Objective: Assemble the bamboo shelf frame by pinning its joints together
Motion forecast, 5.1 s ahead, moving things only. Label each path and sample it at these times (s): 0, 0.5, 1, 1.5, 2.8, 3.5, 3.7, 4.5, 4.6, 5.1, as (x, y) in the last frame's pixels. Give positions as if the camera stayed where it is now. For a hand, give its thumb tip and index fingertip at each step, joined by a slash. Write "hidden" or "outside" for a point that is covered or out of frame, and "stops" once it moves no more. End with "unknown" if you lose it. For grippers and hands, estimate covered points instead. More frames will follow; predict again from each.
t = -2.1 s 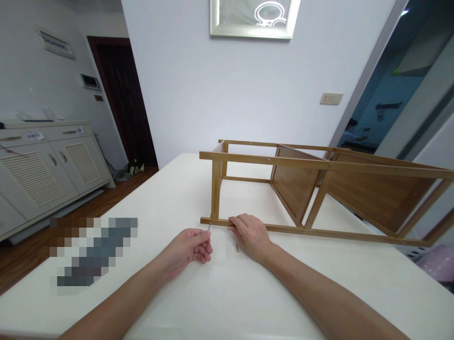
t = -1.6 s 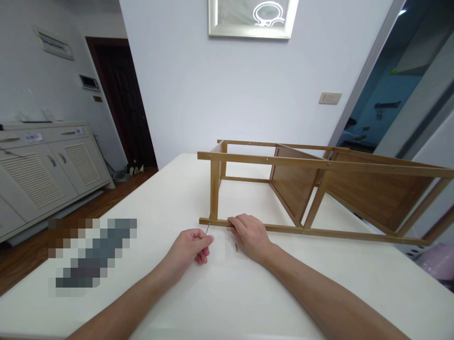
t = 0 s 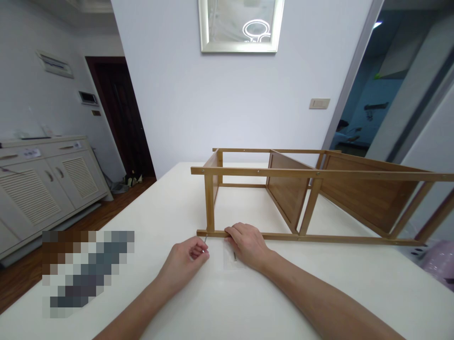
small metal hex key: (205, 243) (208, 246) (199, 221) (197, 167) (202, 179) (197, 177) (198, 177) (202, 180) stops
left hand: (208, 253)/(207, 252) (212, 257)/(204, 256) (204, 225)/(201, 225) (196, 166)/(193, 168) (198, 180)/(200, 181) (199, 176)/(197, 180) (201, 177)/(197, 180) (204, 179)/(202, 179) stops

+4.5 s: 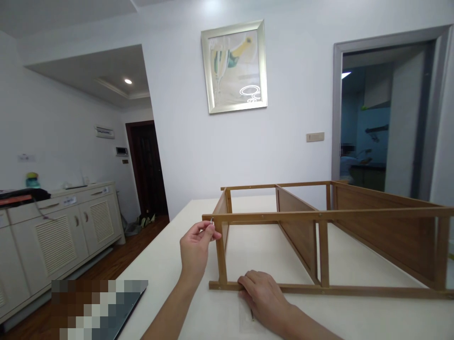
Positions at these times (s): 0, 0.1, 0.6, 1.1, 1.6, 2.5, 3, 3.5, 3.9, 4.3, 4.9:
small metal hex key: (212, 225) (212, 224) (213, 227) (215, 230) (216, 228) (214, 227) (216, 282) (219, 290) stops
left hand: (213, 224)/(212, 224) (213, 223)/(212, 223) (214, 225)/(213, 226) (214, 224)/(214, 226) (215, 222)/(214, 225) (215, 225)/(214, 227) (219, 282)/(219, 286) (225, 288)/(220, 295) stops
right hand: (245, 291)/(241, 289) (245, 291)/(241, 288) (245, 292)/(241, 289) (245, 292)/(241, 289) (245, 292)/(241, 288) (245, 290)/(242, 289) (242, 281)/(239, 277) (242, 280)/(239, 273) stops

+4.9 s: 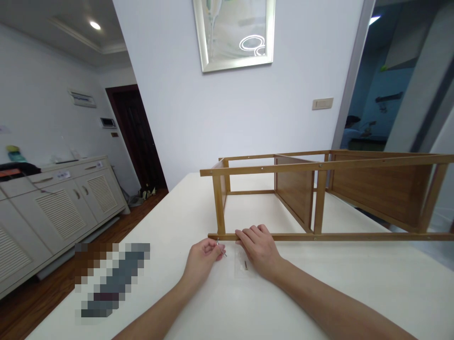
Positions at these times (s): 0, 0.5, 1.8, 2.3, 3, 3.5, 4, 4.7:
bamboo shelf frame: (303, 194) (303, 194) (304, 194) (304, 194) (300, 194) (299, 196) (299, 196) (270, 198)
left hand: (224, 244)/(221, 248) (219, 247)/(219, 250) (217, 245)/(218, 251) (205, 246)/(217, 244) (213, 243)/(218, 246) (214, 245)/(217, 251) (213, 245)/(217, 251) (186, 241)/(189, 248)
right hand: (239, 239)/(236, 233) (239, 239)/(236, 232) (239, 238)/(236, 233) (240, 239)/(236, 234) (248, 242)/(234, 236) (244, 243)/(234, 242) (294, 230)/(293, 236) (282, 236)/(277, 239)

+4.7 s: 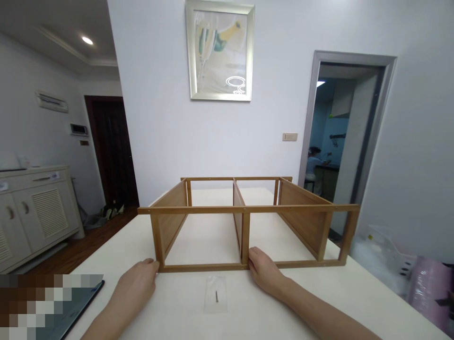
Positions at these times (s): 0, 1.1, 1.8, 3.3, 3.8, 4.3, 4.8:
left hand: (152, 271)/(154, 280) (242, 214)/(241, 214) (242, 215)/(241, 215) (244, 212)/(244, 214) (245, 211)/(244, 214) (244, 212)/(244, 218) (238, 215)/(240, 222)
right hand: (252, 260)/(247, 263) (245, 253)/(246, 259) stops

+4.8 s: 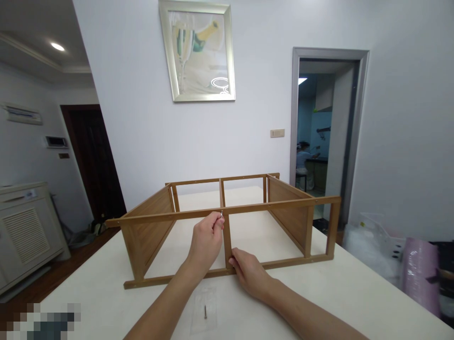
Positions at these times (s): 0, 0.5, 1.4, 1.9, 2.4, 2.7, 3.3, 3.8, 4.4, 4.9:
bamboo shelf frame: (226, 224) (225, 223) (222, 215) (221, 214) (221, 214) (221, 213) (220, 214) (220, 214) (220, 214) (216, 214)
small metal hex key: (221, 215) (224, 220) (221, 265) (220, 262) (220, 262) (220, 263) (222, 264) (220, 262) (220, 262) (214, 265)
left hand: (221, 219)/(223, 227) (224, 227)/(228, 231) (222, 269)/(224, 279) (223, 267)/(224, 274) (222, 265)/(224, 271) (223, 265)/(225, 270) (223, 262)/(226, 269) (220, 264)/(221, 274) (219, 266)/(220, 277) (217, 265)/(221, 272)
right hand: (234, 258)/(236, 266) (247, 268)/(245, 272) (239, 257)/(237, 255) (237, 256)/(236, 255) (237, 255)/(236, 253) (237, 255)/(236, 252) (236, 255)/(235, 253) (236, 256)/(235, 253) (236, 256)/(235, 254) (234, 254)/(231, 251)

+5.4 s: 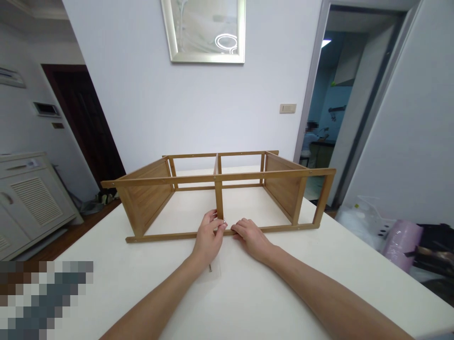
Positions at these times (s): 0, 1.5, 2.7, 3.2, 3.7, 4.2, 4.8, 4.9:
bamboo shelf frame: (219, 192) (182, 192) (180, 193) (179, 194) stops
small metal hex key: (222, 224) hidden (254, 184) (249, 185) (251, 188) (255, 187) stops
left hand: (222, 224)/(227, 226) (177, 213)/(177, 218) (259, 186)/(258, 188) (255, 183)/(255, 185) (255, 183)/(256, 186) (257, 180)/(257, 185) stops
right hand: (236, 233)/(231, 232) (266, 209)/(261, 214) (265, 214)/(264, 212) stops

